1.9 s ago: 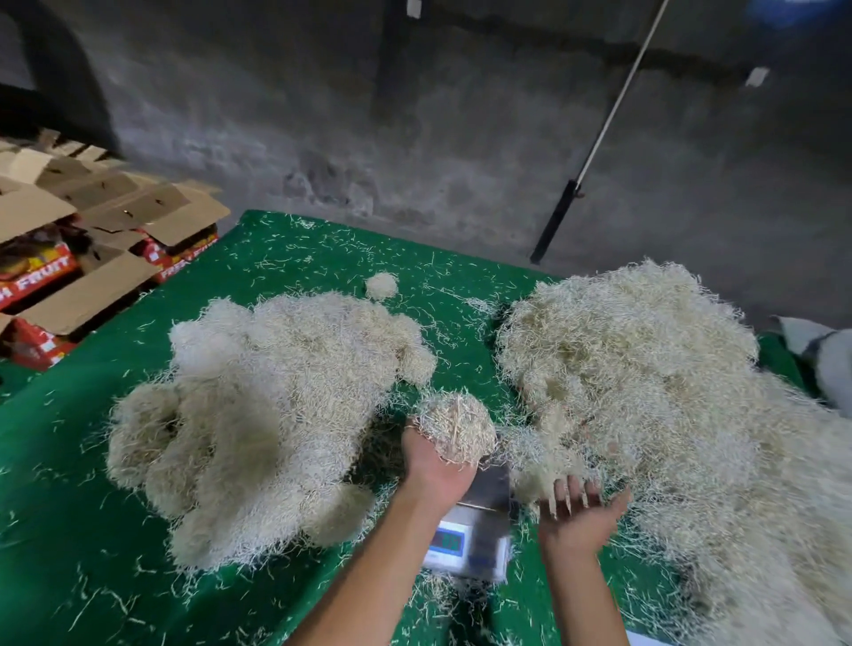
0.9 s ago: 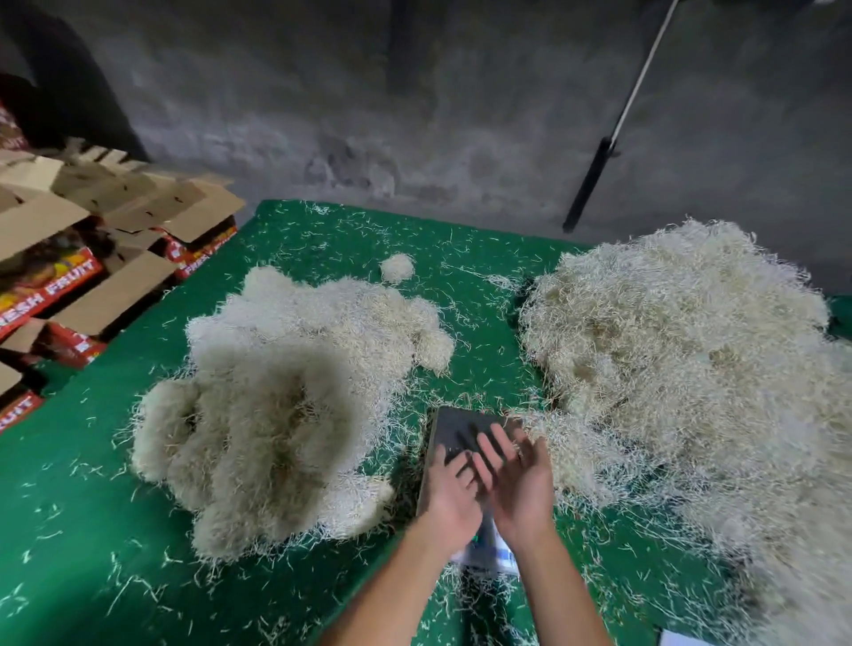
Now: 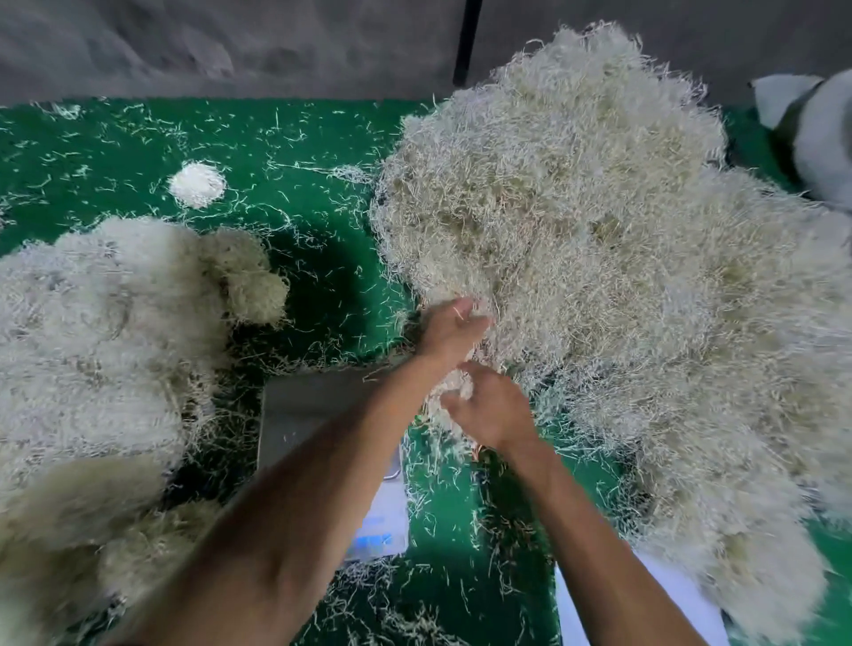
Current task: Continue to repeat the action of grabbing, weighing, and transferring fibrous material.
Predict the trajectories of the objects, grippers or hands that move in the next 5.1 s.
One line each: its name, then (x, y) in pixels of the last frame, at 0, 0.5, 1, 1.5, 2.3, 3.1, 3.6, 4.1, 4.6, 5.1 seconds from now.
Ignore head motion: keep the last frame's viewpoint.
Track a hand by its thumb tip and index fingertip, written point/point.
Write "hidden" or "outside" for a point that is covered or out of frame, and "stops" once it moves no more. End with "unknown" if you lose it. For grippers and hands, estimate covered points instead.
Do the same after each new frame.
ball of pale shredded fibers: (455, 389) (466, 435) (436, 417) (295, 442) (309, 445) (309, 445) (329, 390) (440, 401) (338, 436) (240, 444)
left hand: (486, 324)/(480, 313) (453, 400)/(472, 414) (420, 396)/(416, 394) (186, 408)/(224, 398) (218, 517)/(244, 509) (237, 441)/(230, 440) (324, 370)/(288, 348) (442, 398)/(391, 347) (341, 409)/(338, 406) (240, 411)/(197, 389)
right hand: (447, 387)/(459, 364) (469, 429)/(471, 411) (498, 445)/(460, 419) (282, 488)/(336, 415) (353, 476)/(381, 437) (385, 449)/(407, 418) (386, 365)/(363, 397) (537, 330)/(520, 344) (534, 348)/(560, 341) (281, 432)/(297, 411)

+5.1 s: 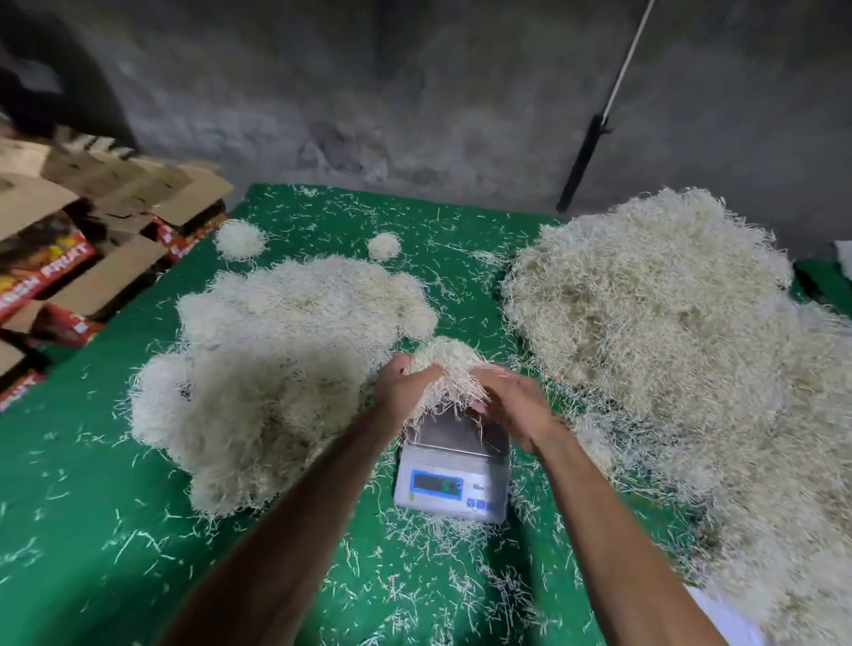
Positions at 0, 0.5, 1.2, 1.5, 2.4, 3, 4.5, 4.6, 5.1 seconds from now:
ball of pale shredded fibers: (446, 376) (451, 399) (472, 425) (472, 425) (472, 425) (425, 399) (541, 441) (503, 379) (397, 373)
left hand: (439, 364)/(405, 352) (432, 393)/(408, 383) (536, 436)/(527, 455) (504, 395)/(506, 387) (420, 433)/(388, 400) (435, 380)/(456, 405) (432, 414)/(472, 424) (420, 420)/(460, 426) (485, 403)/(520, 416)
right hand: (472, 373)/(472, 372) (519, 405)/(512, 420) (562, 430)/(564, 463) (612, 436)/(594, 458) (522, 435)/(511, 433) (429, 381)/(427, 398) (566, 426)/(532, 433) (555, 375)/(515, 373) (554, 427)/(568, 416)

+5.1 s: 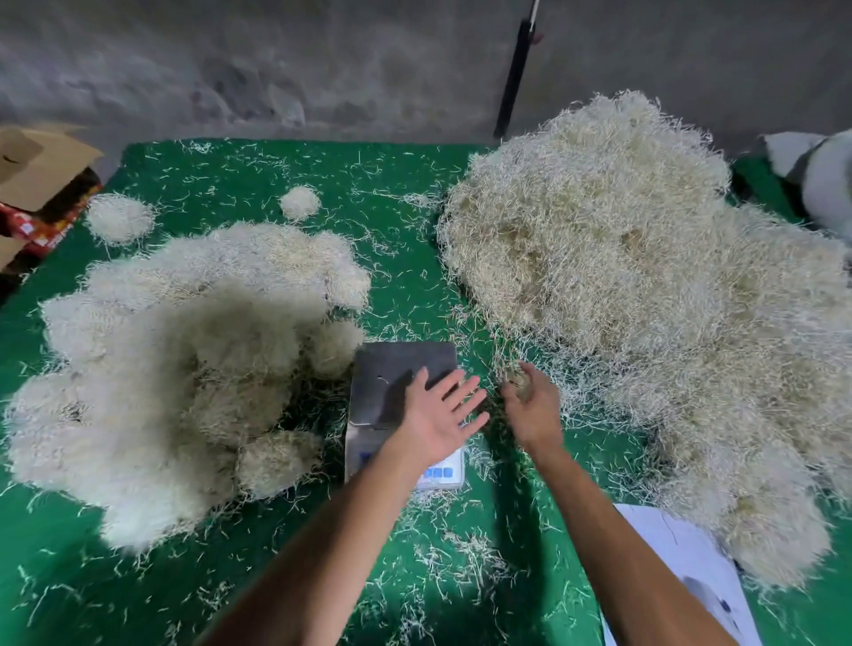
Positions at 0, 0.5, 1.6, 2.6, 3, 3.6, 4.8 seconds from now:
ball of pale shredded fibers: hidden hidden (516, 430) (402, 374) (402, 374) (402, 374) (445, 378)
left hand: (429, 369)/(468, 376) (504, 297)/(502, 252) (507, 398)/(502, 410) (336, 413)/(340, 390) (351, 508)/(333, 477) (352, 510)/(334, 479) (460, 368)/(431, 337)
right hand: (505, 380)/(519, 364) (559, 330)/(560, 328) (559, 427)/(535, 443) (484, 405)/(479, 404) (467, 500)/(482, 468) (464, 502)/(481, 468) (465, 322)/(463, 325)

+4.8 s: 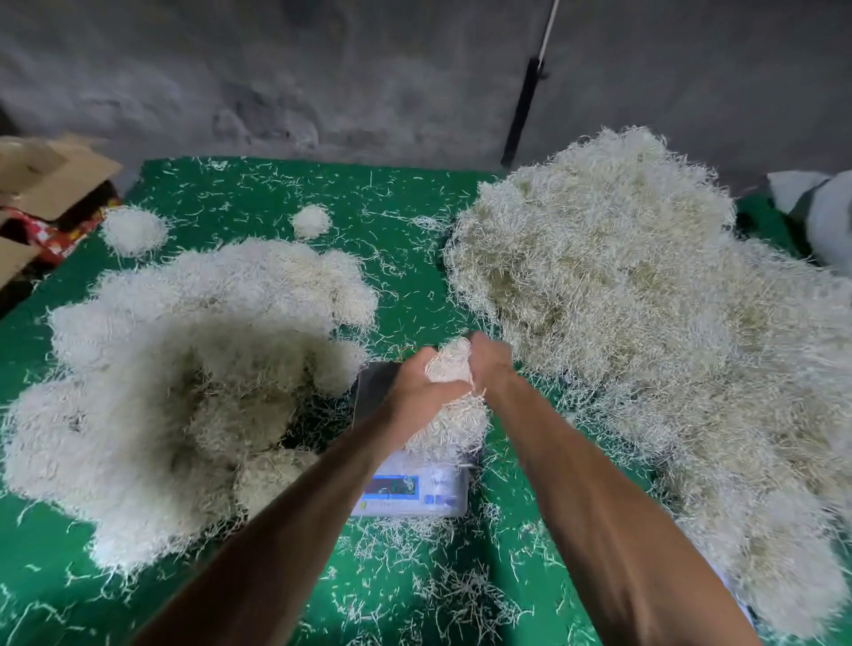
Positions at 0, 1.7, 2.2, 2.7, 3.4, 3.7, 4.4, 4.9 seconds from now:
ball of pale shredded fibers: (450, 400) (414, 337) (400, 325) (394, 333) (412, 364) (398, 396) (389, 411) (389, 411)
left hand: (467, 390)/(438, 358) (418, 291)/(410, 286) (381, 285)/(389, 284) (383, 326)/(399, 334) (371, 374)/(355, 345) (347, 378)/(347, 378) (271, 448)/(299, 450) (290, 435)/(307, 442)
right hand: (472, 343)/(469, 347) (571, 283)/(595, 301) (595, 367)/(606, 363) (601, 332)/(621, 345) (431, 364)/(462, 351) (438, 392)/(458, 384) (455, 469)/(472, 457) (454, 449)/(469, 438)

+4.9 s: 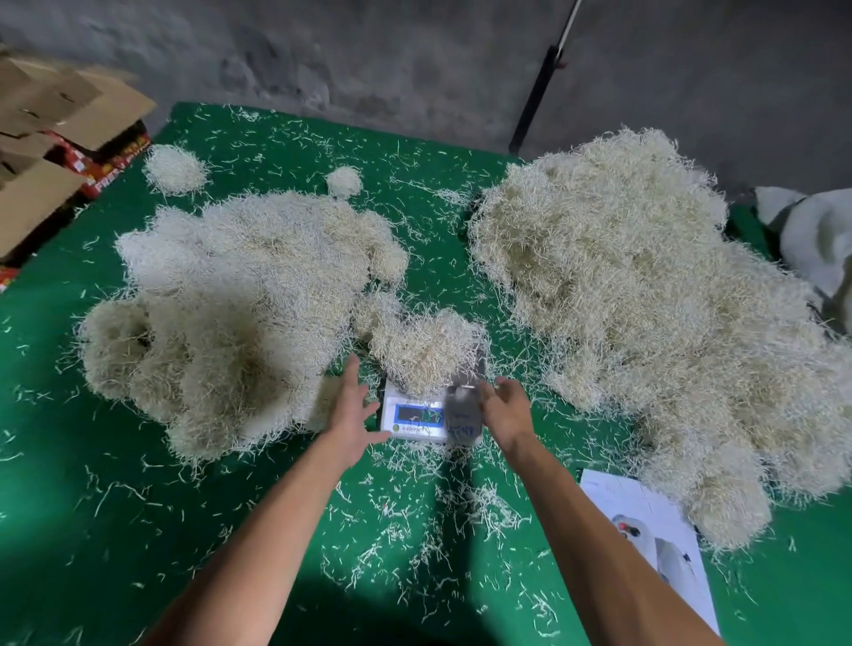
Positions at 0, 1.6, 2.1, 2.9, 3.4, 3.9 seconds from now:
ball of pale shredded fibers: (429, 349) (499, 326) (454, 306) (453, 335) (444, 323) (440, 340)
left hand: (355, 356)/(358, 369) (516, 288)/(467, 285) (454, 285)/(453, 296) (424, 319)/(415, 344) (416, 337)/(433, 342) (384, 351)/(420, 359)
right hand: (483, 381)/(493, 377) (518, 272)/(520, 286) (597, 233)/(582, 260) (570, 286)/(584, 302) (465, 329)/(477, 312) (511, 324)/(501, 327)

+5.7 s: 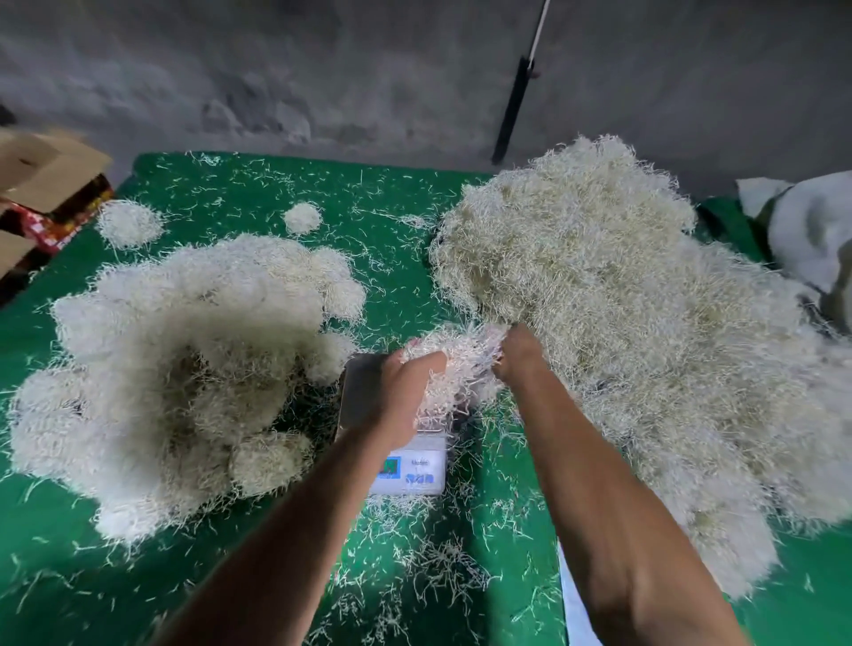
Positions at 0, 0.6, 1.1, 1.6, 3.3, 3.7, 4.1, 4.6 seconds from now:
ball of pale shredded fibers: (450, 366) (359, 375) (399, 365) (382, 385) (358, 363) (339, 372) (309, 372) (316, 377)
left hand: (440, 360)/(420, 362) (358, 371)/(370, 364) (392, 376)/(380, 364) (326, 372)/(326, 385) (351, 338)/(396, 359) (350, 361)/(349, 360) (285, 325)/(332, 349) (290, 342)/(327, 346)
right hand: (510, 331)/(501, 332) (526, 343)/(537, 348) (413, 362)/(432, 350) (434, 361)/(435, 377) (356, 352)/(353, 327) (320, 343)/(321, 323) (286, 367)/(281, 332) (271, 396)/(269, 364)

